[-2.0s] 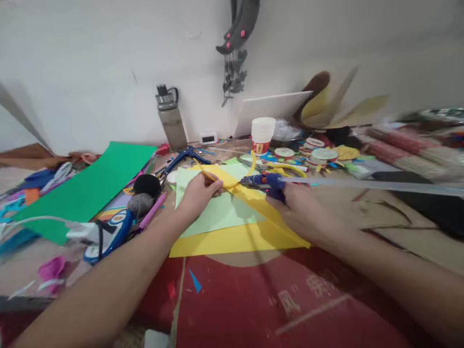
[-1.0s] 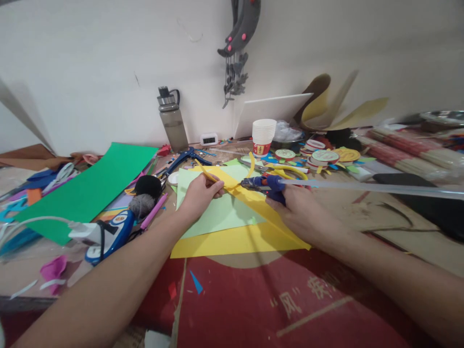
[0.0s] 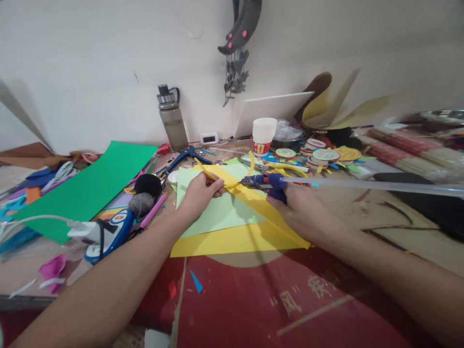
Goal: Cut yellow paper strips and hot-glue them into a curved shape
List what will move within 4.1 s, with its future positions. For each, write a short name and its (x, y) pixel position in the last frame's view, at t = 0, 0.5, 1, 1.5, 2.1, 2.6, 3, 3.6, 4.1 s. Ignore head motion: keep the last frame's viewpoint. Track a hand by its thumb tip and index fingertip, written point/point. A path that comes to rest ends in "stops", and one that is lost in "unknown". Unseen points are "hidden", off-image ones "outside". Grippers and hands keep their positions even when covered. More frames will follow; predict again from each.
blue hot glue gun: (270, 183) (272, 181) (270, 181) (269, 182) (287, 172) (293, 167) (274, 177) (270, 181) (264, 197)
left hand: (224, 179)/(220, 182) (225, 180)/(221, 182) (226, 181)/(221, 183) (225, 180)/(221, 181) (219, 173)/(218, 178) (232, 190)/(229, 188) stops
right hand: (269, 194)/(270, 194) (270, 194)/(268, 191) (270, 194)/(271, 196) (269, 194)/(271, 197) (274, 183)/(275, 182) (275, 178)/(280, 181) (271, 189)/(271, 186) (270, 191)/(268, 186) (267, 201)/(255, 191)

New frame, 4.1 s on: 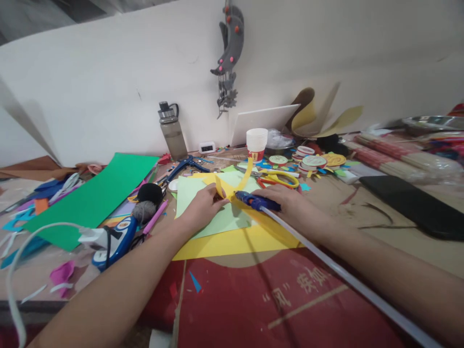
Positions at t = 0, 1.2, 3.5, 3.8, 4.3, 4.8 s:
narrow yellow paper strip: (233, 194) (235, 194) (221, 174) (220, 173) stops
blue hot glue gun: (260, 202) (248, 215) hidden (333, 190) (333, 204) (347, 214)
left hand: (229, 199)/(226, 198) (226, 199)/(224, 198) (210, 176)/(206, 176) (209, 175)/(205, 175) (207, 174)/(203, 173) (202, 170)/(197, 169)

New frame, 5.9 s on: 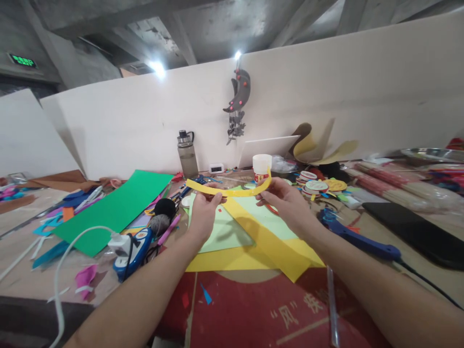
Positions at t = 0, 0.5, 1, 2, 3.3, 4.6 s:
narrow yellow paper strip: (234, 193) (237, 197) (238, 203) (241, 189) (233, 188) (240, 194)
left hand: (222, 192)/(218, 187) (223, 189)/(225, 185) (195, 177)/(211, 184) (213, 184)/(214, 184) (198, 176)/(204, 175) (227, 209)/(233, 201)
right hand: (260, 191)/(260, 187) (263, 191)/(261, 188) (263, 202)/(261, 192) (264, 196)/(270, 192) (260, 194)/(258, 188) (266, 197)/(258, 193)

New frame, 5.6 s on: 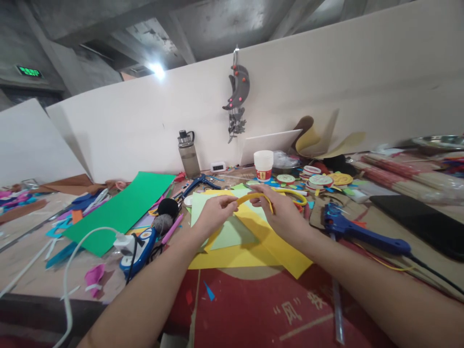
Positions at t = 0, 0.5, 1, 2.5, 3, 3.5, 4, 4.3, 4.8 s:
narrow yellow paper strip: (241, 200) (240, 203) (237, 202) (231, 207) (241, 194) (240, 193) (234, 194) (233, 194) (226, 190)
left hand: (238, 203)/(242, 202) (239, 203)/(241, 210) (236, 202)/(237, 209) (233, 199)/(235, 211) (232, 197)/(239, 198) (238, 202)/(241, 200) (234, 199)/(236, 196) (233, 197)/(235, 194) (221, 194)/(224, 193)
right hand: (260, 198)/(250, 186) (261, 207)/(246, 192) (257, 214)/(237, 200) (251, 220)/(230, 207) (258, 196)/(247, 188) (255, 202)/(242, 188) (250, 208)/(237, 193) (250, 210)/(237, 191) (261, 213)/(240, 189)

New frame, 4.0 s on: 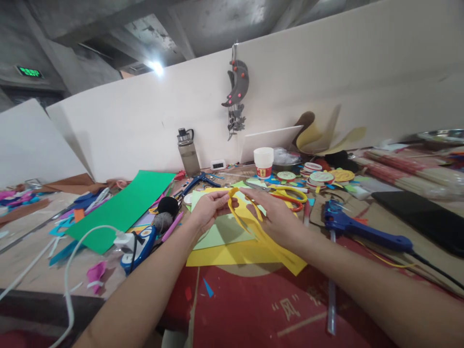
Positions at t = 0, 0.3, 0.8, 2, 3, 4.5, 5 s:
narrow yellow paper strip: (233, 192) (231, 192) (225, 188) (231, 193) (219, 189) (229, 204) (234, 207)
blue hot glue gun: (349, 225) (349, 225) (349, 225) (349, 225) (349, 225) (343, 220) (320, 203)
brown cardboard scrap: hidden hidden hidden hidden hidden (320, 212) (295, 194)
left hand: (233, 197)/(235, 194) (232, 195)/(234, 192) (220, 192)/(223, 191) (221, 191)/(227, 195) (213, 183)/(212, 184) (222, 194)/(220, 196) (228, 198)/(227, 201)
right hand: (249, 206)/(236, 190) (249, 208)/(236, 189) (260, 211)/(239, 187) (249, 210)/(247, 212) (246, 236)/(240, 242) (355, 229)/(347, 223) unknown

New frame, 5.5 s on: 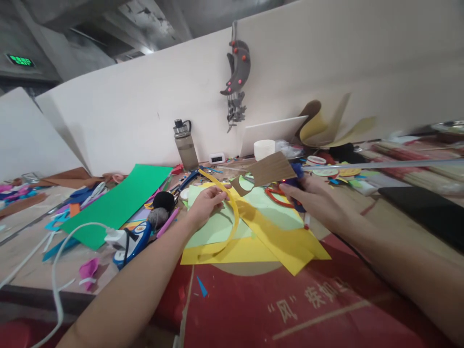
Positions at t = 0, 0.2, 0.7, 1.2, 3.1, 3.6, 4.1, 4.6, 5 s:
narrow yellow paper strip: (234, 206) (237, 204) (277, 214) (337, 234) (233, 192) (231, 193) (242, 191) (227, 190) (230, 185)
blue hot glue gun: (296, 181) (303, 179) (388, 172) outside (281, 188) (285, 183) (285, 187) (278, 202) (260, 211)
brown cardboard scrap: (270, 171) (270, 168) (328, 156) (380, 205) hidden hidden hidden hidden hidden
left hand: (228, 193)/(230, 191) (232, 191)/(234, 190) (284, 204)/(278, 208) (345, 218)/(342, 225) (224, 180)/(223, 183) (226, 180)/(222, 185) (229, 188)/(229, 191) (220, 191)/(218, 191) (220, 188)/(219, 190)
right hand: (280, 184)/(281, 188) (280, 185)/(284, 190) (344, 176)/(348, 186) (428, 157)/(431, 177) (274, 196)/(286, 212) (275, 190)/(282, 205) (268, 196)/(277, 208) (268, 211)/(265, 196) (268, 218)/(255, 204)

